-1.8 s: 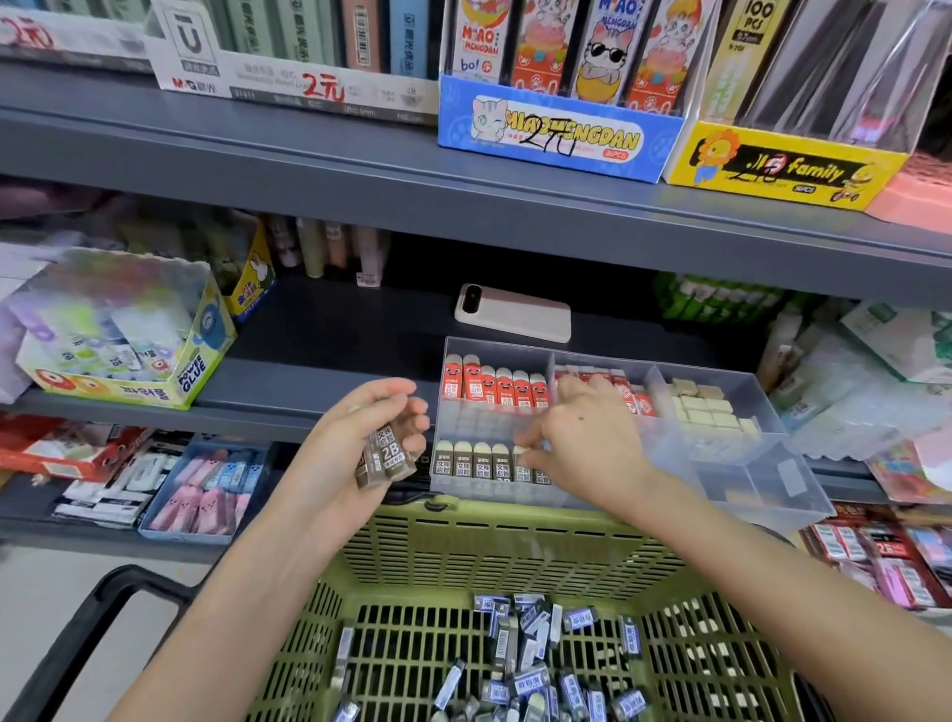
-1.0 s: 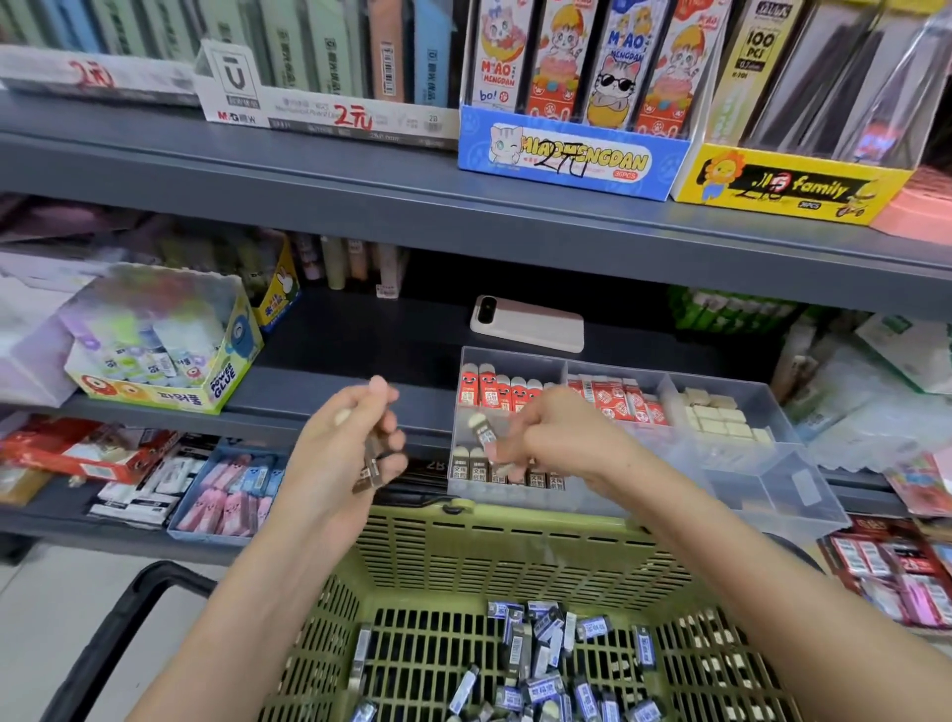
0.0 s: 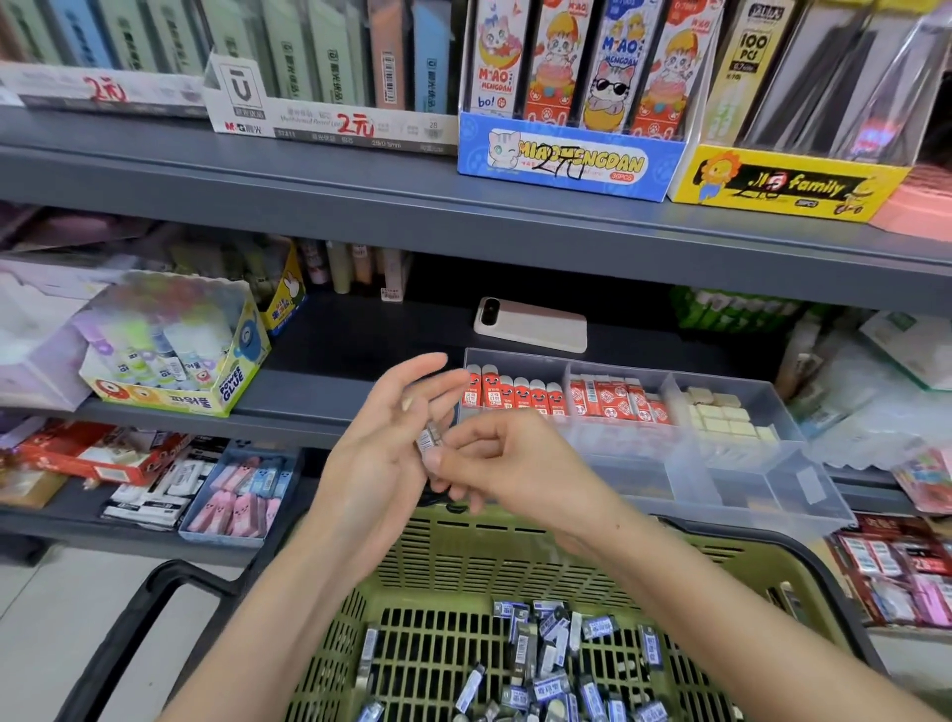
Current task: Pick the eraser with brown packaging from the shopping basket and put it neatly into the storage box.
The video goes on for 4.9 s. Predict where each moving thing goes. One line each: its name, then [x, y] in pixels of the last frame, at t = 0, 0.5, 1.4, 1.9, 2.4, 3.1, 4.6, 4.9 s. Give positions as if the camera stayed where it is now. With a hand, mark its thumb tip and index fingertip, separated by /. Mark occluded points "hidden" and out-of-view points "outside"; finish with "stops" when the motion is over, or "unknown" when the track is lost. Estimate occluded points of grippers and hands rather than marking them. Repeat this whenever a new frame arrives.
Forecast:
brown-sleeved eraser: [430, 442] [487, 455] stops
bunch of brown-sleeved erasers: hidden hidden hidden hidden [495, 628] [425, 671] [423, 714] [428, 721]
left hand: [427, 393]/[446, 357] [467, 474]/[463, 420] [399, 545]/[415, 515] [363, 588]/[380, 565] [457, 643]/[452, 611] [450, 688]/[455, 653] [481, 701]/[461, 673] [488, 717]/[470, 682]
right hand: [417, 461]/[422, 472] [491, 459]/[528, 463] [540, 536]/[543, 560] [503, 651]/[529, 652] [468, 651]/[492, 649] outside/[505, 710] outside outside

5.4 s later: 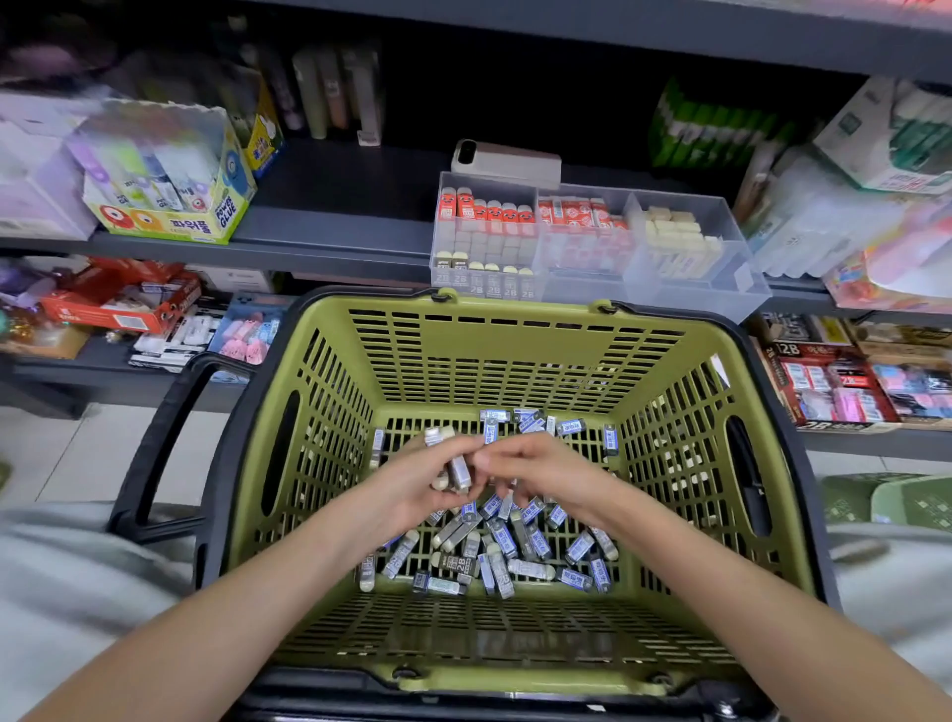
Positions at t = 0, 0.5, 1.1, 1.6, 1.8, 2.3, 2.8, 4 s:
bunch of brown-sleeved erasers: [448, 462] [429, 471] [385, 409] [398, 405] [433, 381] [446, 279] [385, 234] [372, 243]
left hand: [490, 450]/[481, 450] [481, 463]/[466, 471] [424, 393]/[419, 393] [442, 390]/[428, 387] [477, 361]/[464, 350] [475, 253]/[470, 263] [403, 204]/[405, 214] [405, 223]/[402, 218]
right hand: [468, 465]/[468, 479] [501, 499]/[506, 511] [455, 535]/[439, 510] [452, 424]/[460, 425] [458, 382]/[476, 371] [488, 257]/[488, 255] [488, 257]/[488, 253] [493, 248]/[490, 235]

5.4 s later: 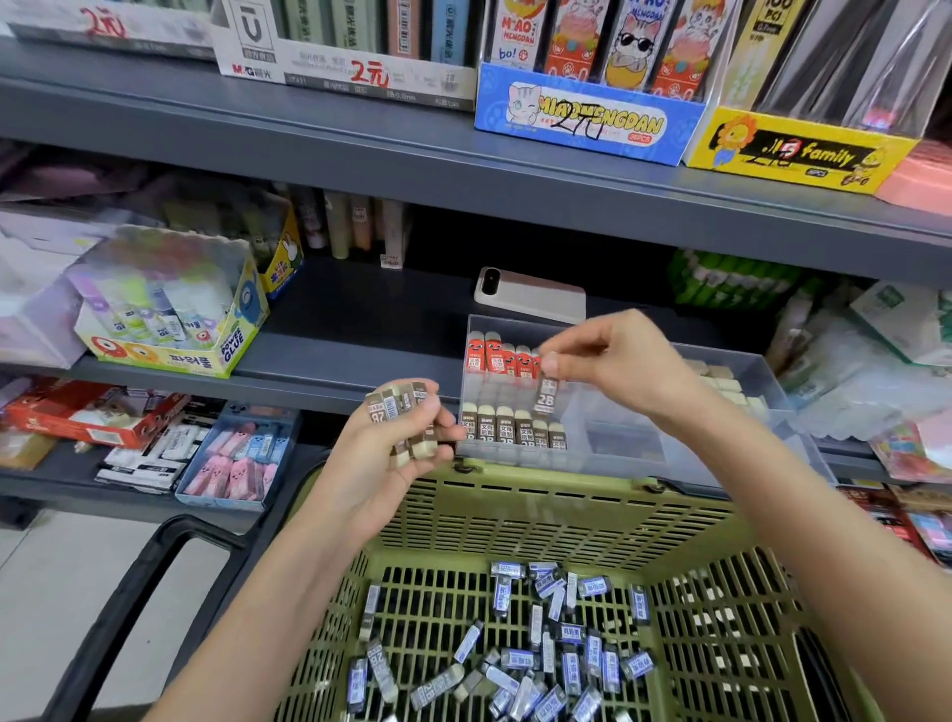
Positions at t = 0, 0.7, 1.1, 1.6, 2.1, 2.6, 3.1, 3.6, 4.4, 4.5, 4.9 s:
bunch of brown-sleeved erasers: [405, 420] [405, 412] [425, 412] [449, 413] [401, 426] [401, 428] [383, 427] [391, 424] [472, 416] [495, 411] [487, 409]
brown-sleeved eraser: [547, 390] [542, 429] [541, 429] [540, 429] [538, 429] [538, 429] [538, 429] hidden hidden hidden hidden
brown-sleeved eraser: hidden hidden [493, 424] [584, 370] [561, 424] [562, 434] [546, 437] hidden hidden hidden hidden
brown-sleeved eraser: hidden hidden hidden hidden hidden [417, 415] [458, 390] [471, 417] stops
left hand: [442, 406]/[444, 388] [439, 401]/[437, 386] [475, 379]/[498, 410] [490, 379]/[507, 383] [432, 397]/[435, 362] [435, 423]/[429, 410] [439, 417]/[452, 394] [387, 396]/[420, 380] [410, 391]/[448, 393] [421, 396]/[449, 388] [459, 442]/[462, 403]
right hand: [534, 364]/[533, 359] [539, 396]/[533, 392] [473, 438]/[480, 409] [573, 376]/[581, 353] [552, 402]/[553, 391] [542, 404]/[555, 407] [476, 374]/[471, 380] [475, 402]/[478, 403] [464, 446]/[470, 424] [484, 441]/[490, 410] [474, 428]/[484, 389]

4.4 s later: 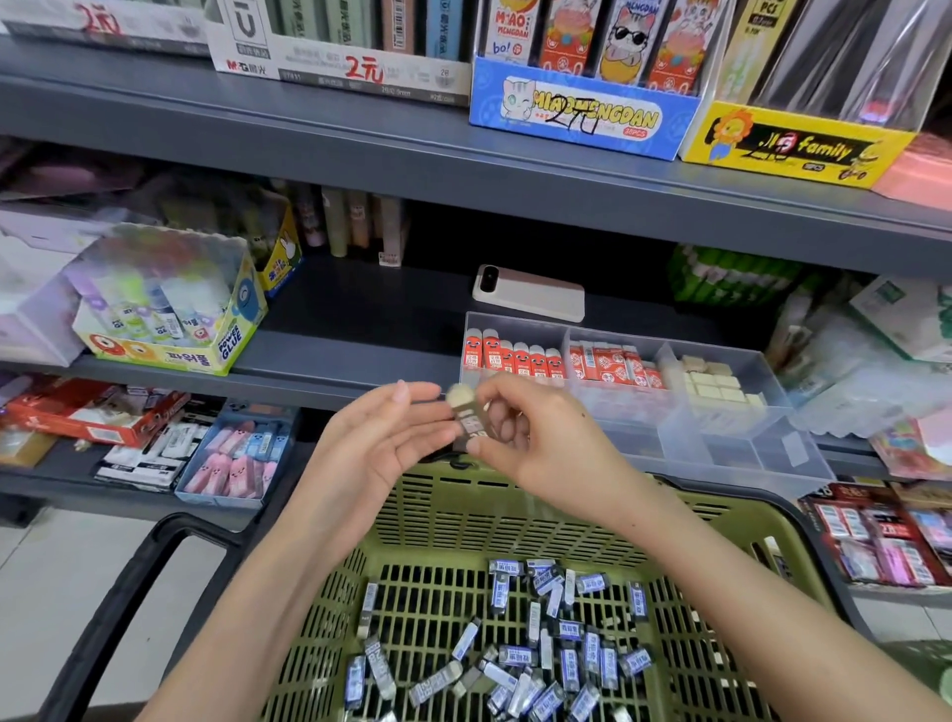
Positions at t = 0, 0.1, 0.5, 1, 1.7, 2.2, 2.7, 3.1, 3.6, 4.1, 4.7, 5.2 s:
bunch of brown-sleeved erasers: [469, 412] [492, 408] [485, 406] [487, 417] stops
handful of brown-sleeved erasers: hidden hidden hidden hidden [369, 608] [427, 678] [360, 630] [271, 644] [263, 681] [323, 659] [370, 682] [365, 679]
left hand: [406, 387]/[444, 389] [417, 392]/[446, 384] [456, 438]/[459, 400] [453, 441]/[458, 401] [305, 584]/[311, 546] [302, 586]/[316, 554] [415, 620]/[378, 537] [302, 586]/[302, 557] [289, 595]/[310, 591] [377, 598]/[378, 598] [441, 628]/[436, 601] [434, 616]/[429, 598]
right hand: [461, 442]/[466, 420] [481, 437]/[486, 406] [471, 424]/[481, 386] [486, 407]/[483, 381] [399, 627]/[362, 595] [423, 686]/[423, 658] [360, 676]/[347, 677] [364, 685]/[386, 624] outside/[331, 718] outside/[399, 705] outside/[446, 704] outside

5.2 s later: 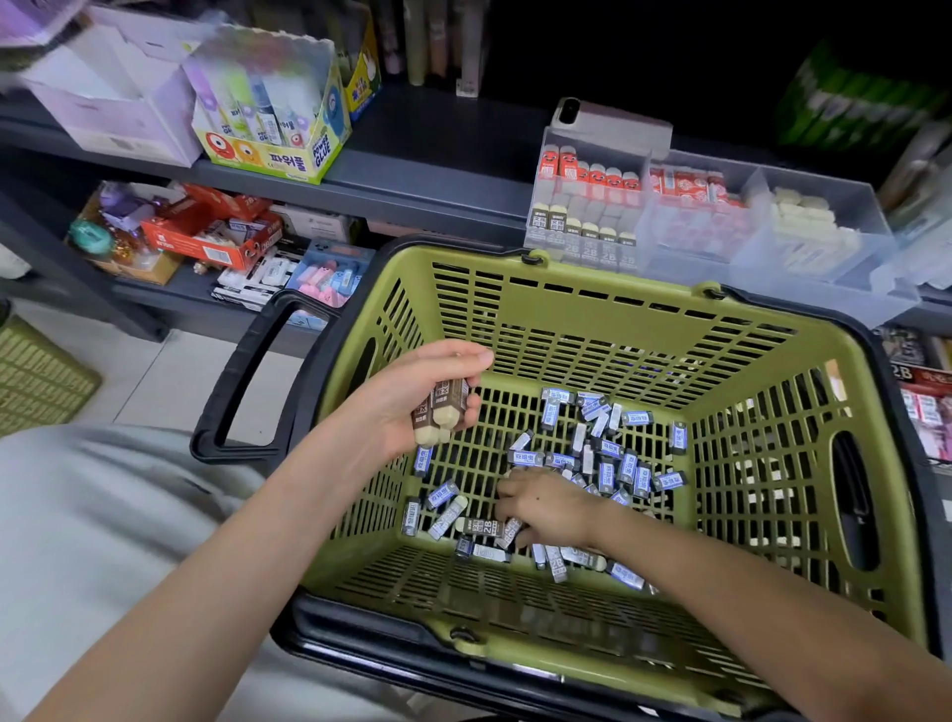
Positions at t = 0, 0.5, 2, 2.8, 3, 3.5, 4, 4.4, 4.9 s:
handful of brown-sleeved erasers: [440, 409] [457, 420] [439, 376] [485, 224] [482, 223] [492, 233] [489, 228] [492, 226] [494, 235]
brown-sleeved eraser: hidden hidden [528, 366] [611, 177] [583, 217] [576, 226] stops
brown-sleeved eraser: hidden hidden [520, 340] [535, 132] [522, 128] [544, 140] [619, 215] [595, 226] [595, 226]
left hand: [499, 367]/[494, 363] [512, 363]/[500, 379] [499, 332]/[493, 343] [511, 151]/[515, 180] [496, 149]/[511, 164] [523, 161]/[528, 179] [497, 147]/[524, 181] [489, 144]/[521, 184] [492, 135]/[531, 191]
right hand: [516, 535]/[504, 510] [467, 403]/[471, 402] [507, 384]/[514, 340] [612, 173]/[602, 175] [586, 205]/[588, 195] [591, 145]/[574, 161] [621, 194]/[616, 204] [613, 218]/[592, 217] [479, 210]/[481, 161]

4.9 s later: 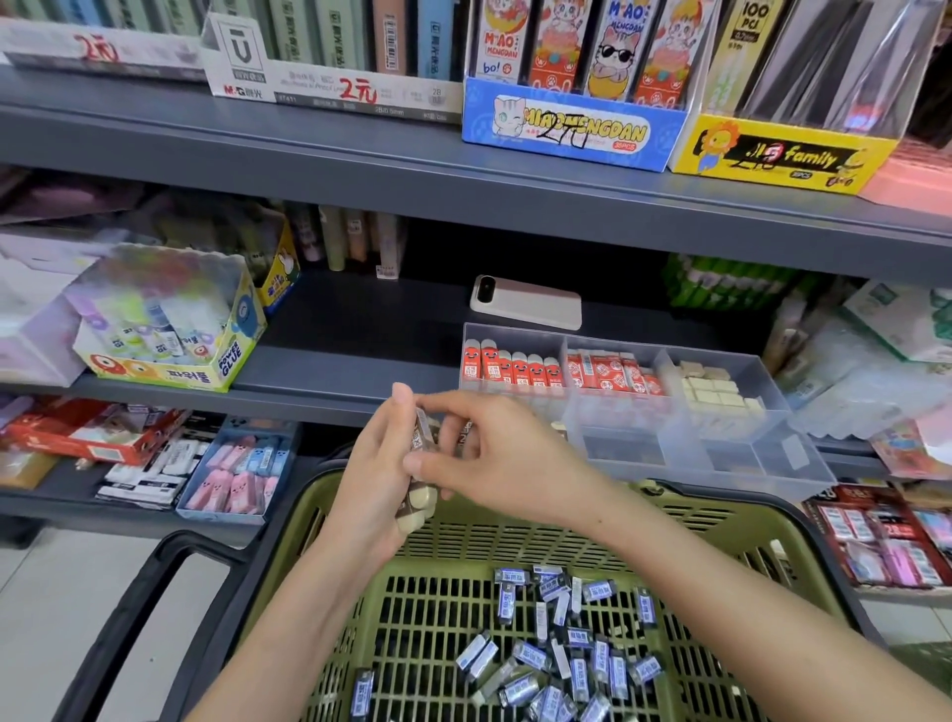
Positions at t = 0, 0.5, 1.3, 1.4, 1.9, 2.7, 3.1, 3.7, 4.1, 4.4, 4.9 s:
handful of brown-sleeved erasers: [419, 473] [417, 474] [422, 471] [425, 470] [414, 454] [412, 468] [419, 473] [420, 484] [394, 472] [394, 471] [387, 481]
brown-sleeved eraser: [424, 435] [567, 395] [544, 434] stops
brown-sleeved eraser: hidden hidden hidden hidden hidden hidden [432, 456] [444, 443] [471, 416] [467, 424] [463, 415]
brown-sleeved eraser: hidden hidden hidden hidden hidden hidden hidden [433, 483] [402, 458] [401, 457] [409, 445]
left hand: [408, 385]/[455, 409] [423, 390]/[445, 414] [410, 387]/[452, 413] [400, 387]/[452, 411] [367, 384]/[436, 403] [381, 385]/[428, 404] [423, 410]/[432, 406] [436, 412]/[446, 403] [396, 403]/[404, 383] [395, 400]/[409, 385] [392, 392]/[412, 380]
right hand: [400, 458]/[400, 392] [576, 381]/[562, 373] [536, 400]/[538, 381] [483, 401]/[494, 377] [422, 490]/[395, 422] [539, 405]/[541, 384] [553, 405]/[542, 407] [429, 452]/[443, 443] [472, 416]/[486, 425] [469, 402]/[486, 428] [415, 459]/[418, 468]

